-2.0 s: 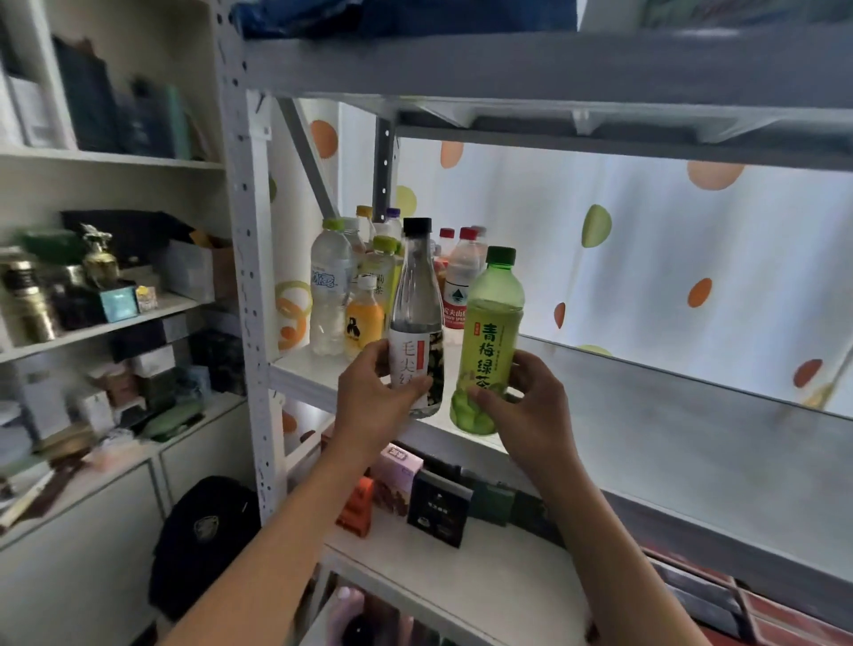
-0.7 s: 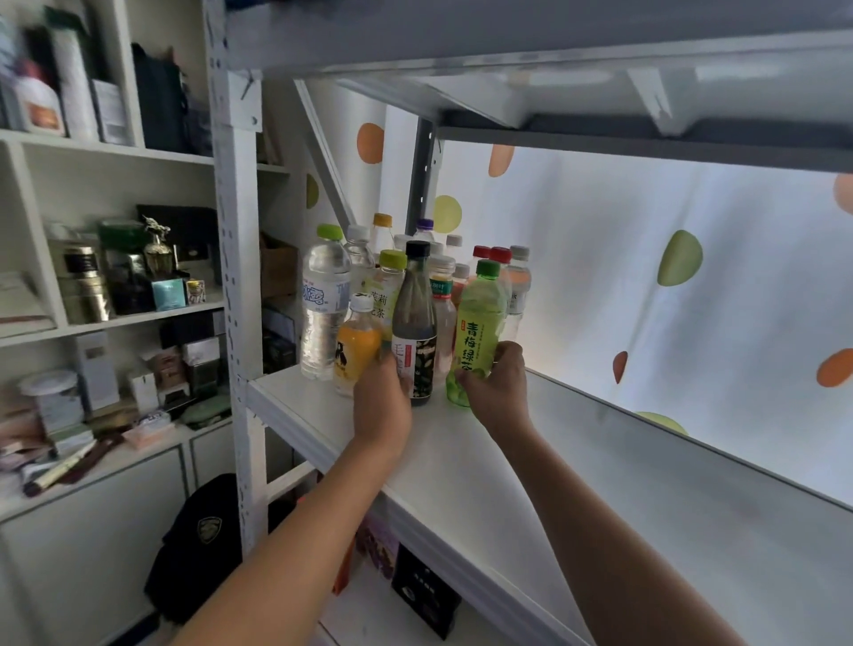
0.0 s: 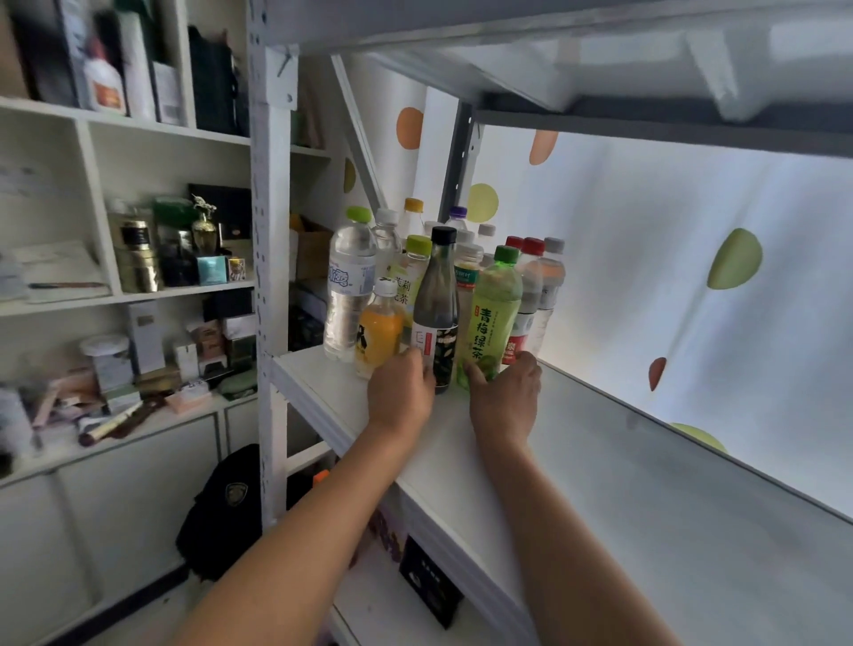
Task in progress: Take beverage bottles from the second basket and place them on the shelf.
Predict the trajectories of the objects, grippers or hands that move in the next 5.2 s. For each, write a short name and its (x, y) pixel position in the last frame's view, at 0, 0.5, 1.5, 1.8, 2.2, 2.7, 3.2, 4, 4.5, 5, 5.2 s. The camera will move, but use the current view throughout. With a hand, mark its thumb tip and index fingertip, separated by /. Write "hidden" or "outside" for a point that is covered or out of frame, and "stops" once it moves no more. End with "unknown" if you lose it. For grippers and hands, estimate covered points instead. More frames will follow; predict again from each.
left hand: (429, 366)/(424, 373) (330, 430)/(338, 424) unknown
right hand: (470, 364)/(509, 360) (360, 425)/(361, 404) unknown

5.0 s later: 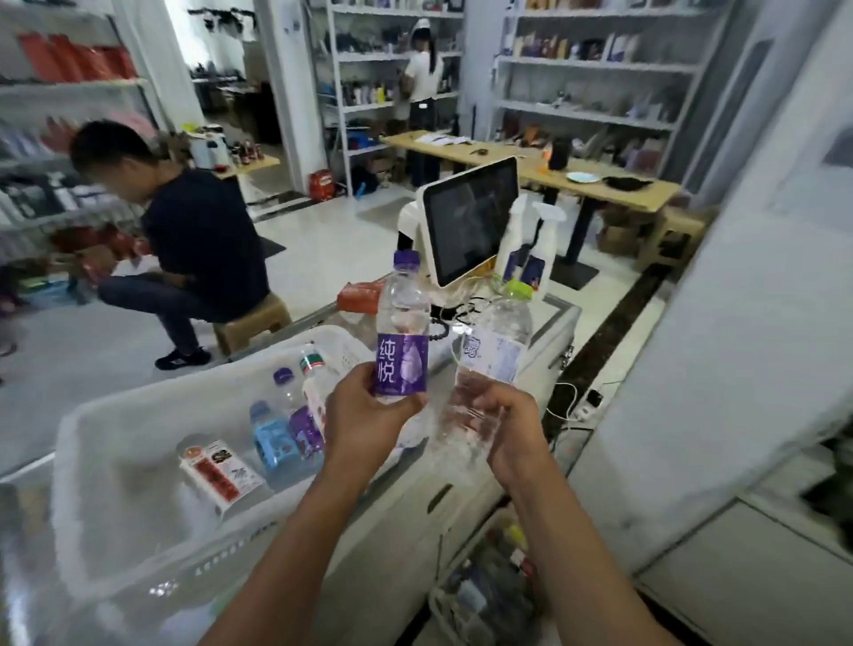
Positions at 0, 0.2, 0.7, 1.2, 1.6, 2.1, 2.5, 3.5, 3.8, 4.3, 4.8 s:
water bottle with purple droplet label: (401, 349) (499, 371) outside hidden hidden hidden hidden hidden hidden hidden hidden
clear water bottle with lime cap: (482, 380) (572, 438) outside hidden hidden hidden hidden hidden hidden hidden hidden
left hand: (425, 398)/(399, 370) (510, 431)/(494, 395) outside unknown
right hand: (472, 409)/(453, 382) (571, 459)/(548, 424) outside unknown

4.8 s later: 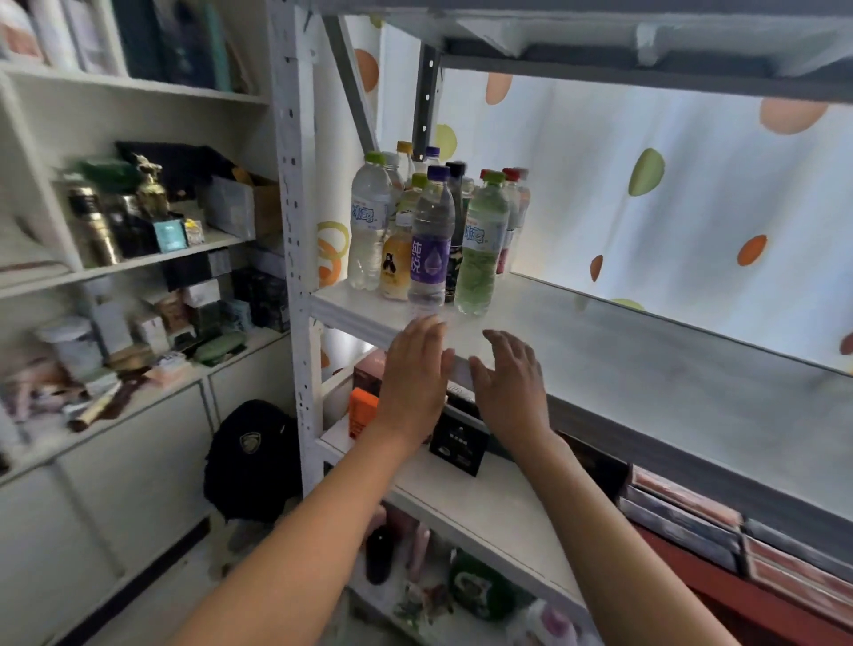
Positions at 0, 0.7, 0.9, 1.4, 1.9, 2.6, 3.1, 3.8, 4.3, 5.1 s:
left hand: (449, 348)/(442, 324) outside unknown
right hand: (474, 357)/(487, 330) outside outside unknown

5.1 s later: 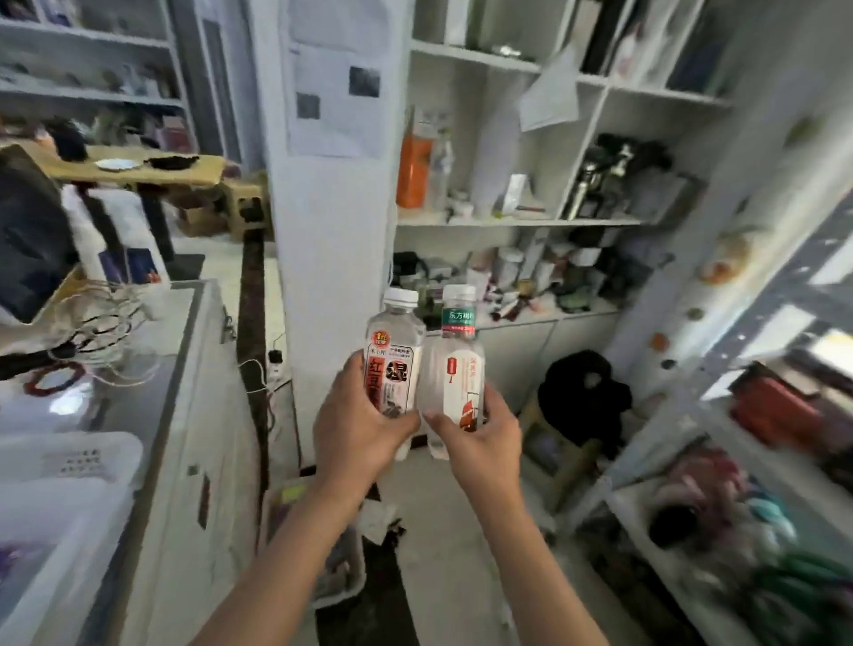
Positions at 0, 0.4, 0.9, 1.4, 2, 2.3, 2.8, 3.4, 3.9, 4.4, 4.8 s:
square white-capped bottle with red and white label: (393, 370) (747, 423) outside outside outside outside outside stops
white-labeled bottle with green neck band: (456, 372) outside outside outside outside outside outside outside outside outside outside
left hand: (426, 412)/(380, 359) (777, 487)/(724, 392) outside outside outside outside outside outside outside outside outside
right hand: (429, 414)/(453, 390) (773, 490)/(834, 469) outside outside outside outside outside outside outside outside outside

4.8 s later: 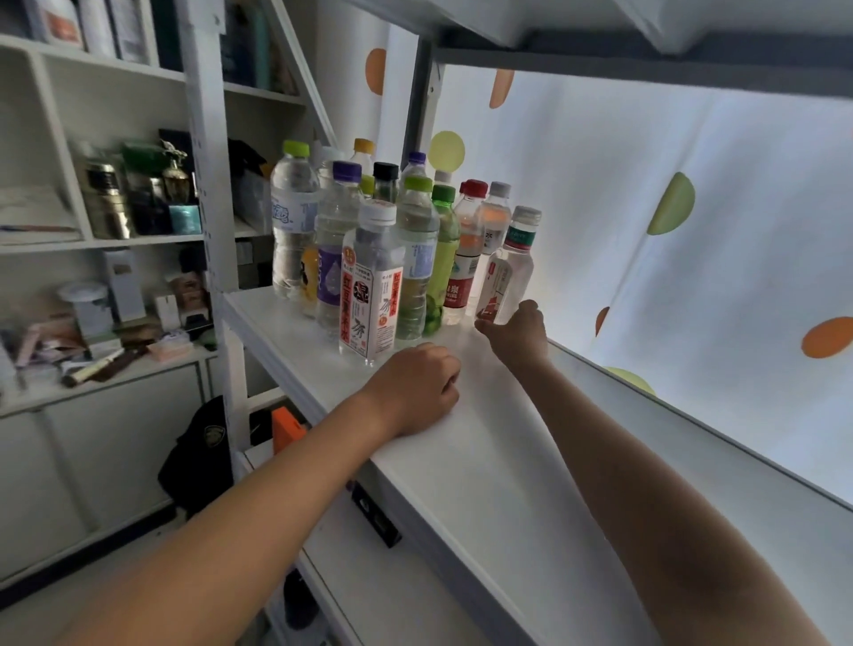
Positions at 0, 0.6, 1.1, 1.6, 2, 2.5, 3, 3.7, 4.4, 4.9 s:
white-labeled bottle with green neck band: (507, 270) (477, 279) stops
left hand: (454, 381)/(445, 388) (210, 471)/(226, 450) outside unknown
right hand: (478, 324)/(513, 315) (213, 459)/(238, 426) outside unknown

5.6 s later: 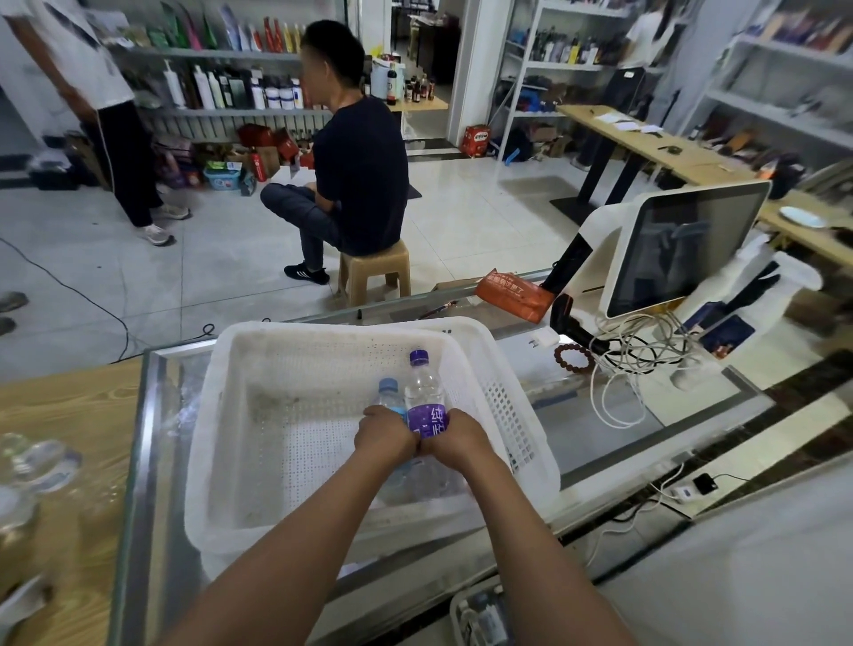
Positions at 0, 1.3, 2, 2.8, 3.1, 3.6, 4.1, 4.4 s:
small blue-labeled water bottle: (391, 406) (851, 484) hidden hidden hidden hidden hidden hidden
purple-capped water bottle with purple label: (426, 413) outside hidden hidden hidden hidden hidden hidden
left hand: (420, 440)/(369, 414) outside unknown
right hand: (411, 450)/(424, 433) outside unknown

